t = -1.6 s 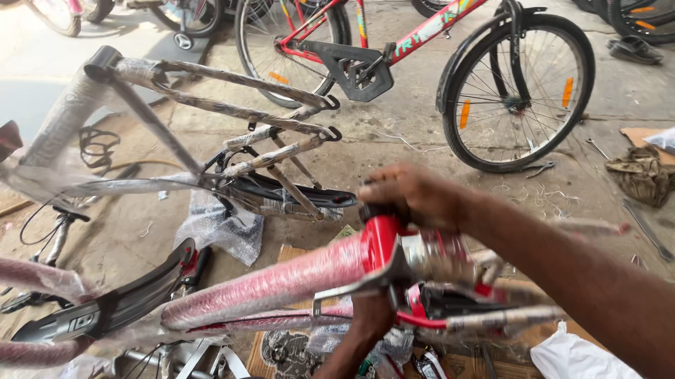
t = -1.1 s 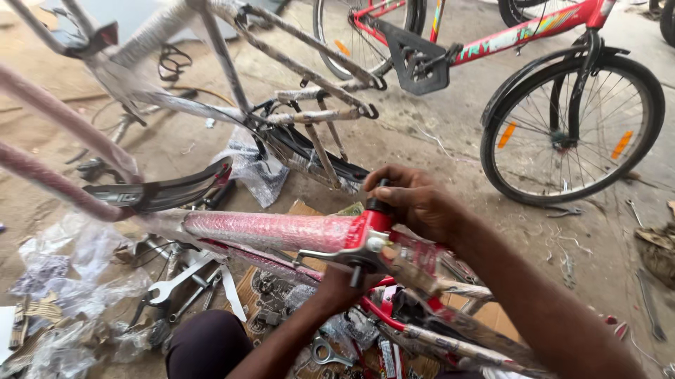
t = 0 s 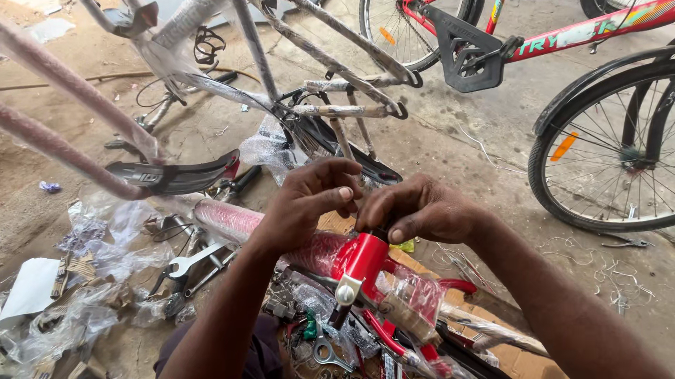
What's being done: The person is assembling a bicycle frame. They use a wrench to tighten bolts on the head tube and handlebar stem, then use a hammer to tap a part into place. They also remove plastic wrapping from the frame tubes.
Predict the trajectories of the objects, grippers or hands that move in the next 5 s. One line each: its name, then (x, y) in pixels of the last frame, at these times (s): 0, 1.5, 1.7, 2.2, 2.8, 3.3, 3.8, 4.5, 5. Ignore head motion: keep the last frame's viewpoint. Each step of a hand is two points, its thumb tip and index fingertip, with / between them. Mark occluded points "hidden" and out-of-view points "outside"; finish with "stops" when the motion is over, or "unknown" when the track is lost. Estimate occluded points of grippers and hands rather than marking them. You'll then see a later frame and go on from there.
left hand: (349, 192)/(358, 169) (359, 201)/(365, 185) (355, 203)/(363, 188) (355, 202)/(361, 189) (350, 193)/(355, 185) (347, 189)/(350, 177) (350, 200)/(357, 191) (348, 196)/(357, 187) (346, 192)/(353, 185)
right hand: (397, 239)/(373, 226) (398, 239)/(371, 229) (400, 249)/(384, 235) (381, 231)/(371, 237) (371, 220)/(363, 234) (374, 214)/(360, 228) (372, 227)/(365, 231) (376, 229)/(364, 228) (386, 216)/(365, 234)

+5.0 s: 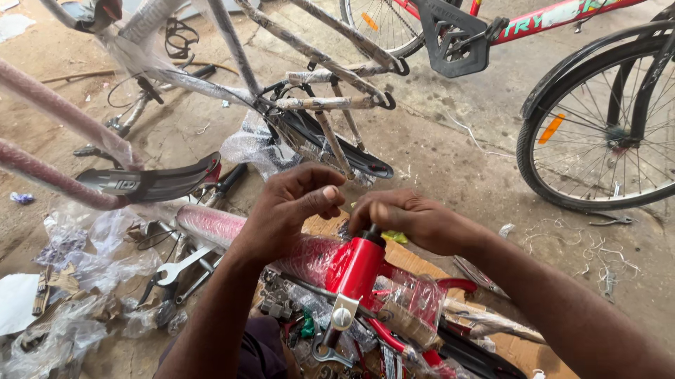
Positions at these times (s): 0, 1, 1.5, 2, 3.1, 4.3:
right hand: (378, 217)/(358, 236) (370, 223)/(358, 237) (386, 239)/(361, 234) (368, 223)/(357, 233) (367, 224)/(353, 239) (375, 235)/(357, 231)

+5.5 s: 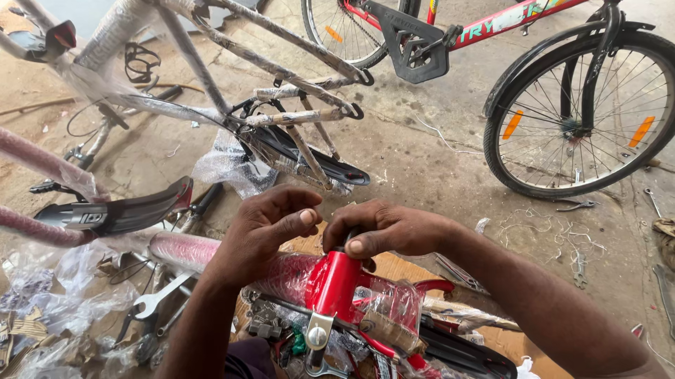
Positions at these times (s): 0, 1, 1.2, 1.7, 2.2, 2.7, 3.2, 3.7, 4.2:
left hand: (307, 218)/(315, 202) (309, 216)/(318, 202) (307, 215)/(317, 203) (307, 215)/(316, 201) (312, 222)/(319, 199) (312, 228)/(322, 205) (323, 223)/(323, 205) (314, 216)/(314, 206) (307, 216)/(309, 207)
right hand: (353, 247)/(333, 251) (338, 234)/(353, 255) (350, 245)/(331, 246) (338, 238)/(329, 247) (354, 240)/(331, 241) (341, 243)/(342, 256) (331, 238)/(346, 256) (337, 251)/(334, 239) (316, 253)/(343, 241)

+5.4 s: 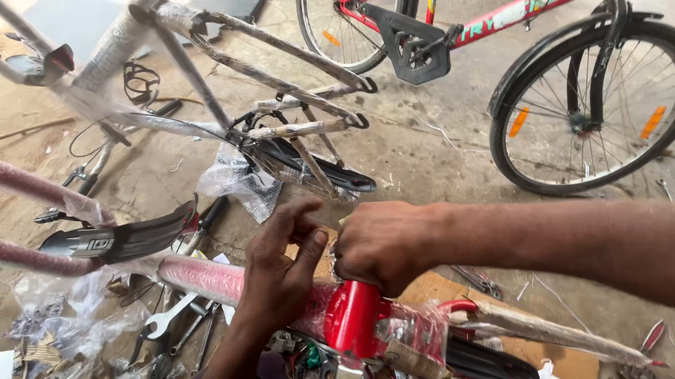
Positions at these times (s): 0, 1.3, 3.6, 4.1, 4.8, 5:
red bicycle frame in plastic wrap: (314, 308) (316, 311) (364, 261) (345, 286) (324, 298) (296, 291)
red-handled slip-joint pliers: hidden hidden (452, 249) (471, 257) outside outside
left hand: (322, 235)/(317, 204) (378, 230)/(361, 252) (336, 225)/(330, 215) (326, 228)/(320, 213) (299, 311)/(283, 285) outside
right hand: (381, 286)/(374, 275) (397, 257)/(405, 258) (467, 267)/(471, 259) (479, 277)/(483, 270) outside outside

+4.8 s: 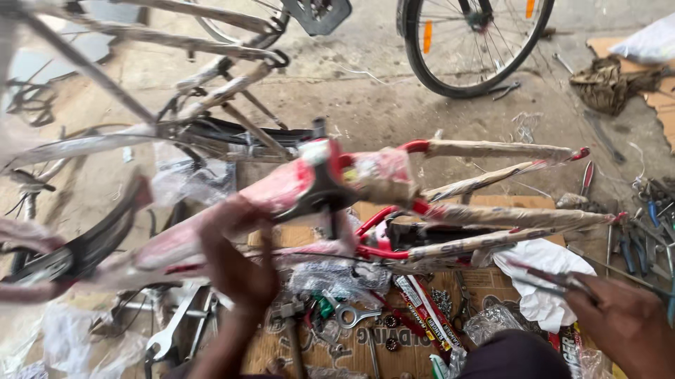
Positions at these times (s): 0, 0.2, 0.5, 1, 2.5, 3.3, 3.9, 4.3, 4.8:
red bicycle frame in plastic wrap: (280, 192) (245, 195) stops
red-handled slip-joint pliers: (548, 280) (445, 300) (382, 309) (335, 281) (284, 313) (302, 316) (336, 296) (342, 284) (339, 284)
left hand: (269, 224)/(245, 207) (368, 323)/(369, 283) (379, 333)/(380, 325) (339, 273)/(350, 276) (311, 320)/(310, 322) (334, 314)/(334, 321) (348, 287)/(348, 288) (335, 271)/(342, 274) (339, 274)/(345, 277)
right hand: (566, 300)/(565, 283) (491, 319)/(485, 306) (396, 306)/(388, 293) (349, 296)/(344, 278) (442, 248)/(432, 253) (453, 287)/(448, 264) (358, 304)/(349, 293) (359, 282)/(353, 258) (351, 285)/(343, 266)

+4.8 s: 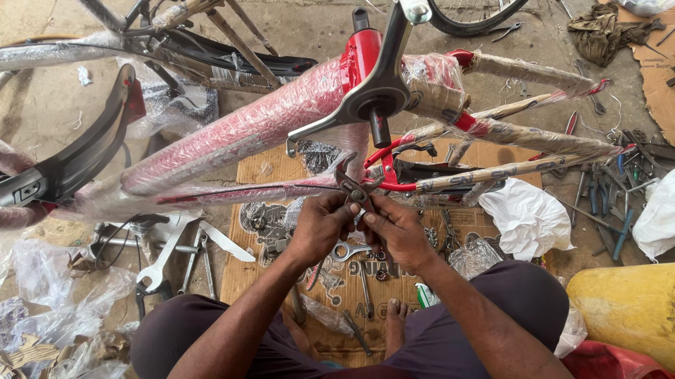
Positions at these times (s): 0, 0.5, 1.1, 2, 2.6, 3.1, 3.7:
red bicycle frame in plastic wrap: (306, 97) (306, 97) (306, 97) (306, 97) (306, 97) (322, 104) (315, 110)
black bottom bracket ring: (363, 31) (363, 31) (363, 31) (363, 31) (363, 31) (378, 26) (371, 36)
red-handled slip-joint pliers: (354, 216) (357, 219) (367, 223) (471, 238) outside outside outside
left hand: (356, 206)/(359, 211) (356, 206)/(360, 209) (365, 207)/(368, 201) (420, 209)/(435, 213) (346, 24)/(354, 35) (352, 40)/(363, 52) (341, 41)/(355, 55)
right hand: (368, 217)/(358, 199) (371, 218)/(363, 195) (368, 221)/(365, 195) (559, 313)/(505, 260) outside outside outside

